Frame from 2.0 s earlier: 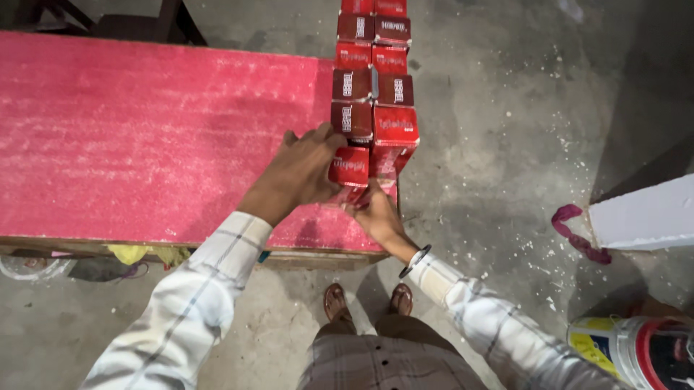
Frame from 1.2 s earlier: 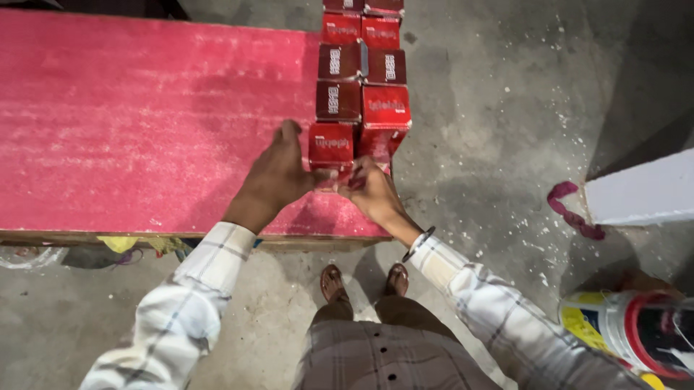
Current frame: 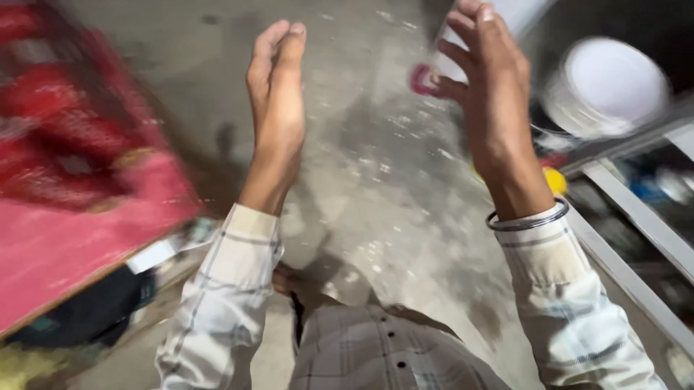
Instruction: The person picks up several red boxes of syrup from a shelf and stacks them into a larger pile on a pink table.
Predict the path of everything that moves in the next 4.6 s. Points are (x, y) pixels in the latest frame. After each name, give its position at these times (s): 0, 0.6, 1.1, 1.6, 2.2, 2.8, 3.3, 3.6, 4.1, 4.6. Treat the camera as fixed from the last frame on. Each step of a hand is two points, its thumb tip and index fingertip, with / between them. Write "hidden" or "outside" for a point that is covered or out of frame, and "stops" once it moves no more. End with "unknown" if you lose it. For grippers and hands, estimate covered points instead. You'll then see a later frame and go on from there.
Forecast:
left hand: (295, 34)/(290, 22) outside outside outside outside outside outside outside outside outside
right hand: (493, 21)/(460, 6) outside outside outside outside outside outside outside outside outside

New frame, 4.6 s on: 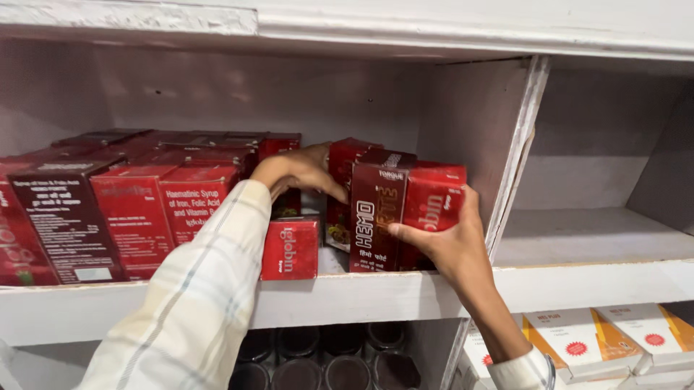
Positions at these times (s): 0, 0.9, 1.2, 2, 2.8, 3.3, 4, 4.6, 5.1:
red Iglobin syrup box: (345, 190) (366, 185) (360, 204) (456, 379) hidden hidden hidden hidden hidden
maroon Hemo Forte syrup box: (378, 212) (427, 220) (429, 221) (501, 277) hidden hidden hidden hidden hidden
red Iglobin syrup box: (430, 214) (523, 218) (528, 226) (672, 299) outside hidden hidden hidden hidden
left hand: (343, 203)/(344, 161) (391, 206)/(362, 133) (384, 218)/(320, 156) outside/(378, 232) unknown
right hand: (394, 229)/(442, 184) (461, 260)/(488, 205) (460, 256)/(488, 211) (543, 355)/(570, 288) unknown

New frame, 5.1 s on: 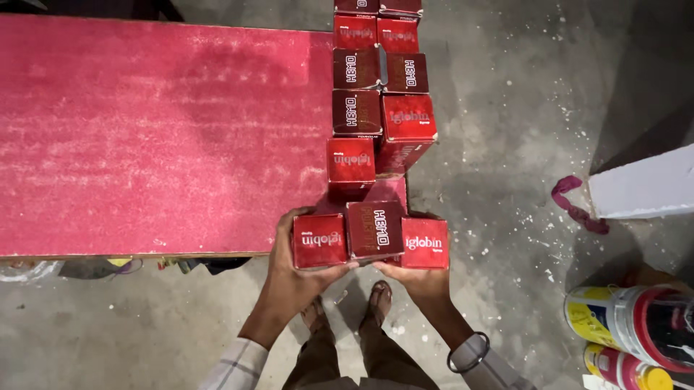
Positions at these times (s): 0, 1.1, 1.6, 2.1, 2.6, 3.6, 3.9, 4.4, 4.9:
red Iglobin syrup box: (320, 239) (316, 243) (290, 217) (272, 192) (210, 202) (210, 202) (210, 202) (249, 202) (319, 195)
maroon Hemo Forte syrup box: (374, 230) (365, 227) (359, 221) (359, 226) (353, 233) (376, 175) (362, 153) stops
red Iglobin syrup box: (424, 242) (410, 224) (409, 225) (407, 219) (413, 223) (415, 234) (373, 229) (373, 208) (373, 201)
left hand: (351, 268)/(305, 209) (318, 292)/(323, 203) (318, 249)/(283, 187) (297, 226)/(245, 163) (349, 266)/(340, 202) (349, 194)/(363, 146) (323, 226)/(300, 142) (253, 228)/(244, 182) (323, 226)/(299, 165)
right hand: (377, 266)/(390, 242) (377, 257)/(408, 208) (373, 253)/(408, 207) (382, 249)/(407, 204) (392, 246)/(411, 207) (399, 259)/(418, 217) (361, 258)/(376, 207) (359, 240)/(393, 187) (357, 238)/(363, 228)

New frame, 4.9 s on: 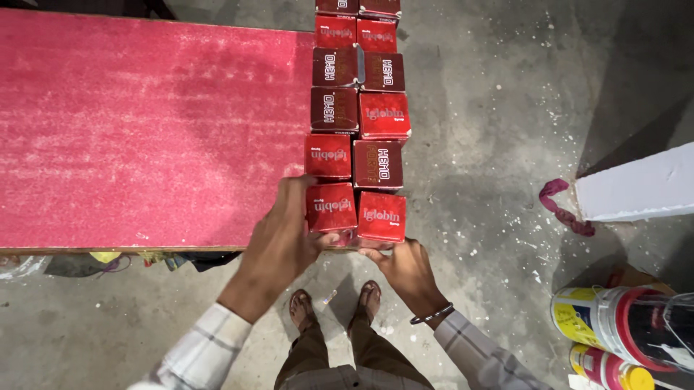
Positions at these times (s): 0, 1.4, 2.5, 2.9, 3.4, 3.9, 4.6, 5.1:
red Iglobin syrup box: (331, 211) (342, 207) (406, 173) hidden hidden hidden hidden hidden
red Iglobin syrup box: (382, 219) (391, 212) (431, 191) hidden hidden hidden hidden hidden
left hand: (331, 240)/(313, 180) (321, 238)/(310, 192) (528, 270)/(527, 228) outside outside outside outside outside
right hand: (363, 253)/(369, 244) (369, 244)/(374, 235) outside outside outside outside unknown

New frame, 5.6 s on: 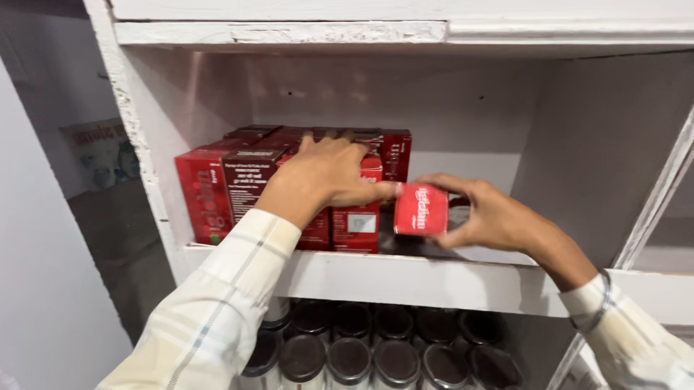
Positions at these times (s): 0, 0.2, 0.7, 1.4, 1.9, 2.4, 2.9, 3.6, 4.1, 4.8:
red Iglobin syrup box: (422, 211) (434, 187) (521, 194) (575, 158) outside outside hidden hidden hidden hidden
red Iglobin syrup box with white label: (357, 208) (364, 200) (460, 197) (482, 152) outside outside hidden hidden hidden hidden
left hand: (398, 198)/(363, 145) (400, 225)/(371, 147) (487, 229)/(466, 141) (496, 219)/(465, 136) outside/(472, 389) outside unknown
right hand: (433, 249)/(415, 184) (441, 211)/(449, 143) (535, 214)/(538, 144) (542, 227)/(549, 189) outside outside unknown

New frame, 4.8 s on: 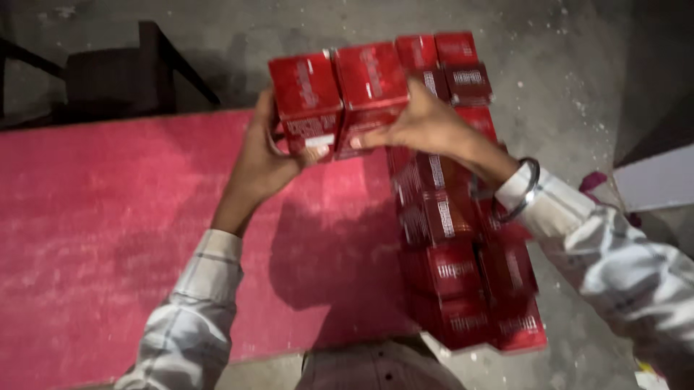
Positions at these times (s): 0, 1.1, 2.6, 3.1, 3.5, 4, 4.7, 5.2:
red Iglobin syrup box: (371, 95) (358, 73) (369, 57) outside outside hidden hidden hidden
red Iglobin syrup box with white label: (307, 103) (311, 96) (326, 74) outside outside hidden hidden hidden
left hand: (332, 151)/(300, 84) (324, 129)/(305, 88) (345, 114)/(320, 57) outside outside outside outside unknown
right hand: (357, 147)/(361, 87) (372, 112)/(357, 54) (378, 103)/(358, 25) outside outside unknown

